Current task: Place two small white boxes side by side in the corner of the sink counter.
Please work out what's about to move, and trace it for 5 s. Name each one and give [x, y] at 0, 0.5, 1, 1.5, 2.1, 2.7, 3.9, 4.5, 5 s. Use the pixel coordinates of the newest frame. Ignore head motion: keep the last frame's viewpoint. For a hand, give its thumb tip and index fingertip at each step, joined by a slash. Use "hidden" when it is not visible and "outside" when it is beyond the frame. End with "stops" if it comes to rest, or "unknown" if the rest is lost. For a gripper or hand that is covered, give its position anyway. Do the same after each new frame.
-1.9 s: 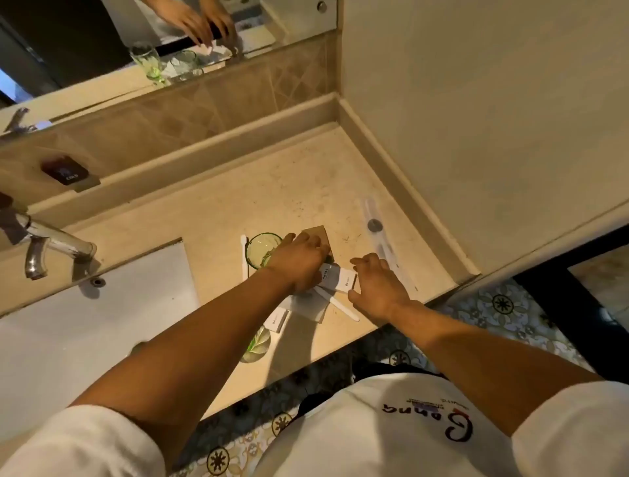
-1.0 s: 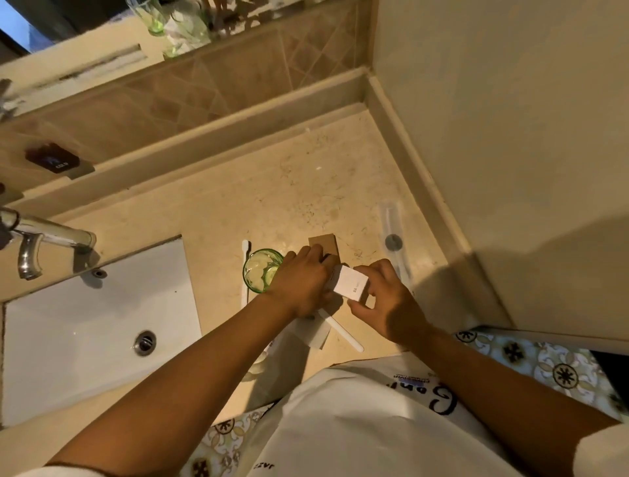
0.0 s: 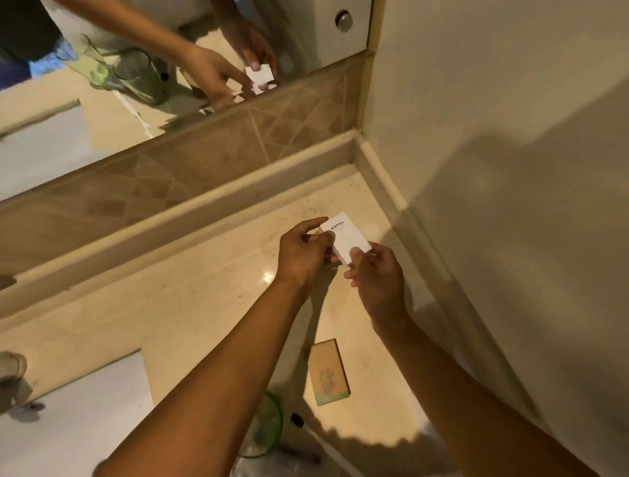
small white hotel box: [345, 238] [341, 197] [326, 198] [290, 201] [277, 208] [288, 203] stops
left hand: [330, 235]/[327, 222] [334, 198]/[321, 194] [314, 194]/[305, 187] [280, 200]/[284, 200] [267, 213]/[276, 216] [280, 207]/[286, 207] [205, 437]/[212, 456] outside [191, 467]/outside
right hand: [354, 245]/[362, 243] [346, 207]/[355, 205] [330, 209]/[335, 204] [297, 210]/[298, 207] [282, 221]/[287, 206] [296, 217]/[301, 204] [317, 440]/[309, 437] outside/[254, 473] outside

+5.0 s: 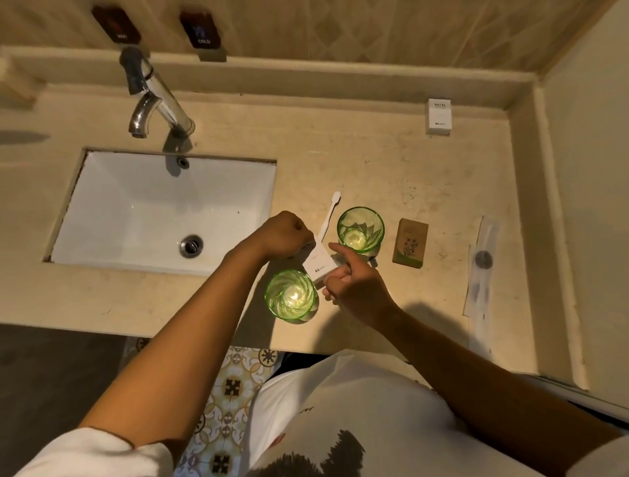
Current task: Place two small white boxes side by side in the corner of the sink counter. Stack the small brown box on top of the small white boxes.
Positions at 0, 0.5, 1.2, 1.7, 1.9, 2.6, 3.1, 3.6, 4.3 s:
small white hotel box: [318, 263] [335, 166] [416, 121] [422, 112] [422, 112] [421, 107] [423, 116] stops
small brown box: [411, 243] [411, 243] [411, 243] [411, 243] [411, 243] [411, 243] [411, 243] [411, 243] [409, 195]
left hand: [304, 236]/[301, 247] [319, 156]/[314, 147] [405, 133]/[397, 121] [415, 125]/[413, 117] [414, 123]/[408, 116] [409, 136]/[415, 125] [401, 138]/[406, 121] [405, 205]/[412, 203] [394, 184]/[399, 182]
right hand: [325, 285]/[328, 268] [349, 192]/[351, 171] [420, 136]/[424, 132] [419, 134]/[427, 128] [420, 137]/[428, 129] [415, 139]/[425, 123] [432, 156]/[433, 146] [418, 222]/[433, 212] [408, 215]/[427, 177]

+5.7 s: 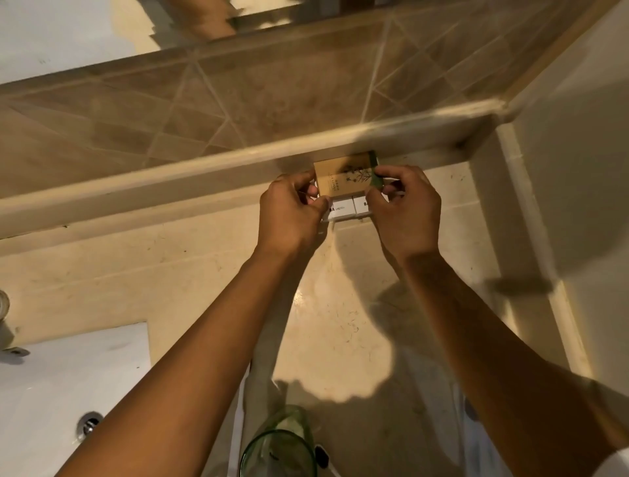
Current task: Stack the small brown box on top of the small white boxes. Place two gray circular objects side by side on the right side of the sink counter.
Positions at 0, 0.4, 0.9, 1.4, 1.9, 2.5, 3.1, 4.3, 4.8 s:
clear packet with gray circle: [478, 411] [478, 411] [478, 411] [479, 408] [476, 397] [448, 238] [449, 221] [464, 200] [463, 204]
left hand: [323, 197]/[327, 174] [320, 203]/[305, 167] [350, 303]/[349, 291] [347, 308]/[353, 262] [342, 299]/[346, 254] [337, 292]/[344, 252] stops
right hand: [371, 187]/[379, 166] [376, 192]/[387, 171] [469, 326]/[476, 307] [469, 424]/[494, 414] [471, 393]/[481, 402] [453, 232]/[455, 229] [441, 238]/[451, 227] [472, 204]/[466, 206] [451, 256]/[444, 253]

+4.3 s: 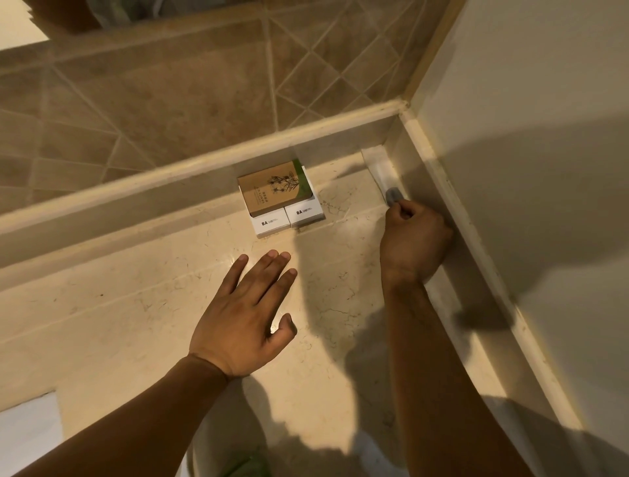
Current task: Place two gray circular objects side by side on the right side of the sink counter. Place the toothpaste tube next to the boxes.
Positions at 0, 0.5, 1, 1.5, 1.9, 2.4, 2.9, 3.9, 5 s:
clear packet with gray circle: hidden hidden [449, 432] [461, 458] [453, 451] [393, 307] [360, 222] [356, 215] [355, 216]
left hand: [284, 310]/[288, 268] [286, 310]/[287, 268] [285, 313]/[288, 269] [286, 311]/[289, 267] [287, 312]/[290, 267] [286, 312]/[286, 268] [286, 310]/[287, 269] [284, 310]/[285, 269] [152, 420]/[162, 397]
right hand: [401, 199]/[397, 203] [389, 251]/[383, 249] outside/[414, 440] outside/[446, 468] [450, 459]/[462, 435] [386, 311]/[394, 299] [359, 226]/[366, 215] [351, 231]/[357, 218] outside

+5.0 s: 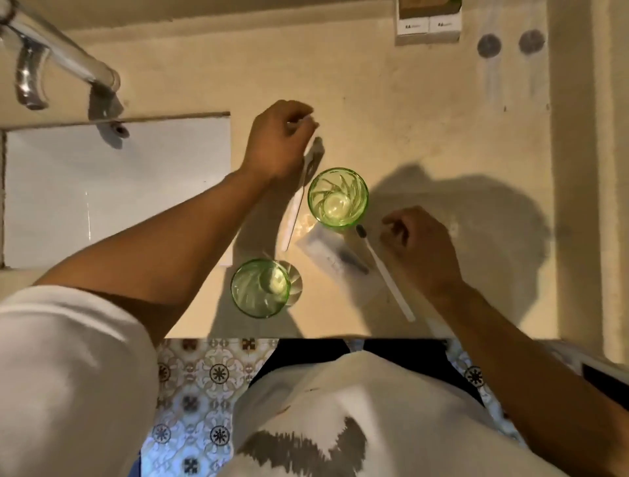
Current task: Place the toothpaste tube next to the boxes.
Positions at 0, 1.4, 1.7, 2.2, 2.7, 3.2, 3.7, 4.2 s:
frosted toothpaste packet: [339, 258] [341, 153] [368, 78] [349, 45] [347, 38] [350, 26] [355, 24] [349, 15]
left hand: [306, 121]/[307, 122] [274, 135]/[261, 112] [290, 87]/[267, 58] stops
right hand: [378, 233]/[382, 229] [328, 152]/[359, 137] [359, 78]/[380, 72] [345, 44]/[363, 42] [345, 69]/[351, 46] [351, 50]/[355, 29] [360, 50]/[368, 30] [352, 42]/[356, 30]

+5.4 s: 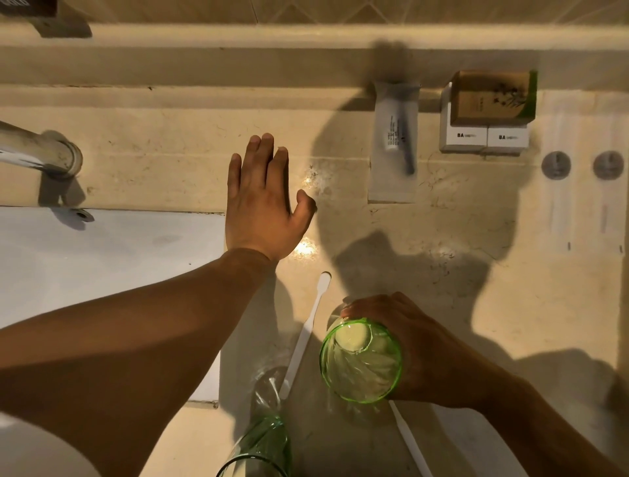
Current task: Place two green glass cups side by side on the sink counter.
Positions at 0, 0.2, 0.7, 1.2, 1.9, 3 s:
green glass cup: [361, 359] [367, 317] [334, 104] [330, 89] [329, 82] [311, 111]
right hand: [358, 395]/[345, 312] [359, 352]/[355, 269] [305, 149]/[348, 87] [303, 128]/[350, 69] [301, 124]/[350, 73] [304, 464]/[243, 406]

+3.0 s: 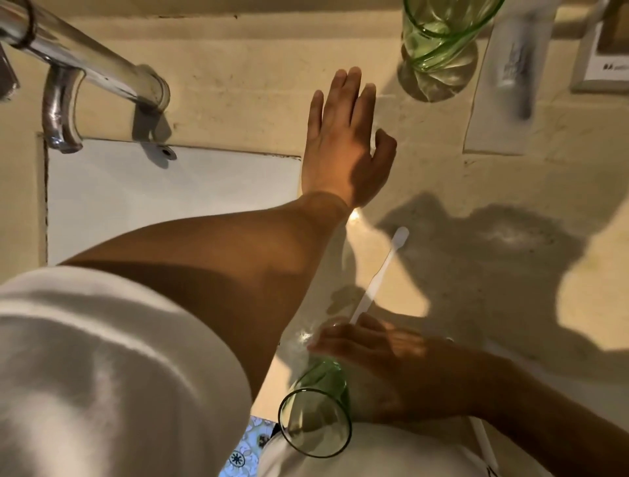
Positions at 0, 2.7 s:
green glass cup: [316, 411] [326, 39]
left hand: [376, 132]/[363, 89] [258, 99]/[247, 80]
right hand: [364, 409]/[310, 345] [301, 97]/outside

